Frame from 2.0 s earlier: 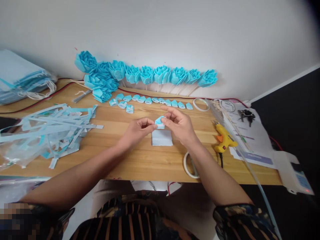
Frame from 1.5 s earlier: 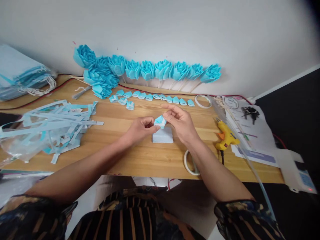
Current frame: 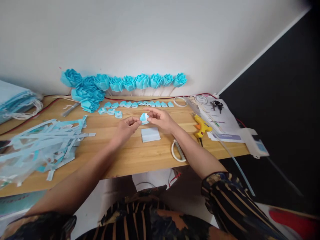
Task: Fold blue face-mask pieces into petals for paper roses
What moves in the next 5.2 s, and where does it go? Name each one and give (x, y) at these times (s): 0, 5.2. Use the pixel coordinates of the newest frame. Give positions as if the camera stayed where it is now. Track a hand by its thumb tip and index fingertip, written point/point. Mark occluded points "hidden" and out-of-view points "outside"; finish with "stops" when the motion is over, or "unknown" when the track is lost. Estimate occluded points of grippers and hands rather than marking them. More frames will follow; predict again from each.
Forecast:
folded blue mask petal: (145, 119) (156, 104)
right hand: (147, 120)/(142, 111) (159, 104)/(161, 102)

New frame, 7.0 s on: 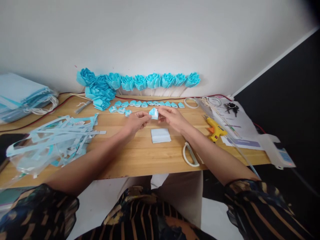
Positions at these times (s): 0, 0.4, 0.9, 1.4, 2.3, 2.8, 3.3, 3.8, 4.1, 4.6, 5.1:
folded blue mask petal: (154, 114) (155, 118) (153, 115) (152, 117) (152, 114) (140, 112) stops
flat white rectangular mask piece: (161, 135) (161, 135) (161, 135) (161, 135) (161, 135) (161, 135) (161, 135) (161, 136) (159, 135) (158, 131) (156, 121)
left hand: (153, 116)/(148, 120) (153, 119)/(149, 123) (148, 114)/(146, 121) (151, 119)/(148, 122) (148, 117)/(146, 120) (139, 109)/(138, 112) (154, 127)/(154, 127) (155, 131)/(154, 133) (154, 128)/(155, 131) (152, 124)/(152, 126) (153, 124)/(153, 112)
right hand: (157, 110)/(153, 111) (155, 110)/(156, 118) (155, 117)/(151, 110) (156, 115)/(151, 111) (160, 108)/(158, 107) (162, 107)/(160, 105) (163, 107)/(161, 105) (168, 102)/(167, 101) (167, 103)/(165, 103) (158, 114)/(154, 113) (157, 117)/(154, 110)

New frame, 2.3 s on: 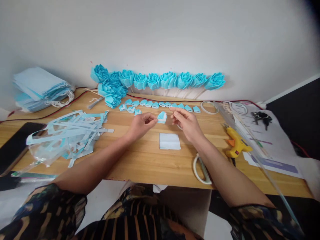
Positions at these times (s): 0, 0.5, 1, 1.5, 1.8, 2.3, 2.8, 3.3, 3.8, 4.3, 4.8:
folded blue mask petal: (162, 117) (149, 113) stops
flat white rectangular mask piece: (170, 141) (170, 141) (170, 141) (170, 143) (167, 141) (167, 136) (166, 125) (171, 121) (162, 137) stops
white-handled scissors: (201, 167) (201, 167) (201, 167) (201, 167) (201, 167) (201, 167) (201, 167) (201, 167) (201, 167) (202, 157) (244, 161)
left hand: (158, 120)/(155, 123) (149, 110)/(147, 113) (163, 132)/(163, 131) (164, 136)/(163, 138) (163, 132)/(164, 136) (161, 129)/(161, 131) (163, 129)/(164, 116) (161, 123)/(165, 113) (160, 128)/(164, 116) (188, 134)/(188, 133) (186, 125)/(186, 127)
right hand: (173, 112)/(170, 110) (175, 111)/(172, 109) (176, 111)/(173, 109) (182, 106)/(181, 105) (180, 107)/(178, 106) (169, 118)/(165, 117) (167, 122)/(165, 114) (173, 115)/(171, 107) (215, 123)/(208, 116) (202, 169)/(204, 152) (245, 168)/(227, 157)

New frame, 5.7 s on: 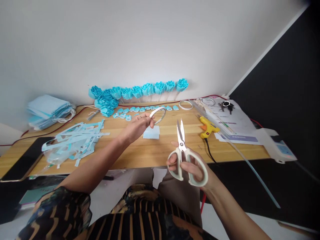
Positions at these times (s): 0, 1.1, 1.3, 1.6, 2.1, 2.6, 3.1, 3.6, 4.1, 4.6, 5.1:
white-handled scissors: (183, 151) (148, 137) (149, 136) (146, 131) (146, 129) (150, 128) (160, 139) (163, 140) (159, 141) (153, 136) (155, 138)
thin white tape roll: (158, 115) (147, 118) (147, 118) (151, 121) (151, 121) (151, 120) (149, 121) (150, 123) (151, 123) (151, 124) (150, 121)
left hand: (151, 117)/(153, 120) (138, 114)/(136, 126) (137, 113)/(135, 126) (140, 119)/(138, 130) (141, 120)/(141, 131) (146, 122)/(148, 127) (141, 120)/(140, 129) (143, 121)/(144, 126) unknown
right hand: (179, 163)/(171, 144) (162, 135)/(140, 136) (161, 134)/(141, 136) (157, 129)/(138, 133) (157, 125)/(138, 128) (154, 129)/(141, 132) (172, 141)/(154, 142) (173, 142)/(157, 143) (168, 144)/(153, 145) (161, 137)/(147, 139) (164, 141)/(149, 142)

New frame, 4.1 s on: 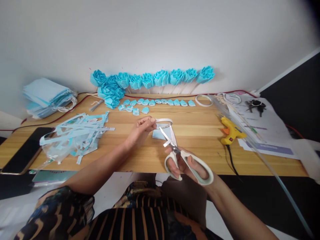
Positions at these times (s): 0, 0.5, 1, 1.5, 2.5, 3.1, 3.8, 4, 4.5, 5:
white-handled scissors: (179, 153) (172, 145) (174, 149) (175, 149) (176, 150) (171, 144) (173, 141) (173, 144) (182, 154) (179, 154)
right hand: (190, 156)/(168, 153) (180, 146)/(160, 145) (184, 152)/(163, 149) (185, 152)/(164, 148) (186, 154)/(165, 150) (179, 143)/(159, 141) (181, 139)/(161, 140) (177, 147)/(158, 146) (193, 162)/(169, 154) (187, 157)/(167, 152)

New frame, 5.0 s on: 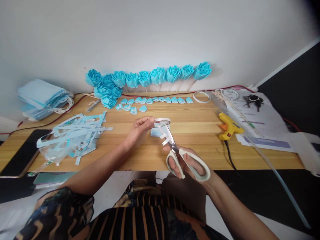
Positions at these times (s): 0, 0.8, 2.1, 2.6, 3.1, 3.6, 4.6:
white-handled scissors: (177, 151) (171, 142) (171, 153) (173, 149) (171, 147) (171, 146) (172, 142)
right hand: (185, 154)/(165, 150) (178, 141)/(158, 140) (179, 165)/(157, 151) (180, 152)/(161, 149) (179, 148)/(158, 146) (178, 145)/(158, 143) (165, 149)/(163, 135)

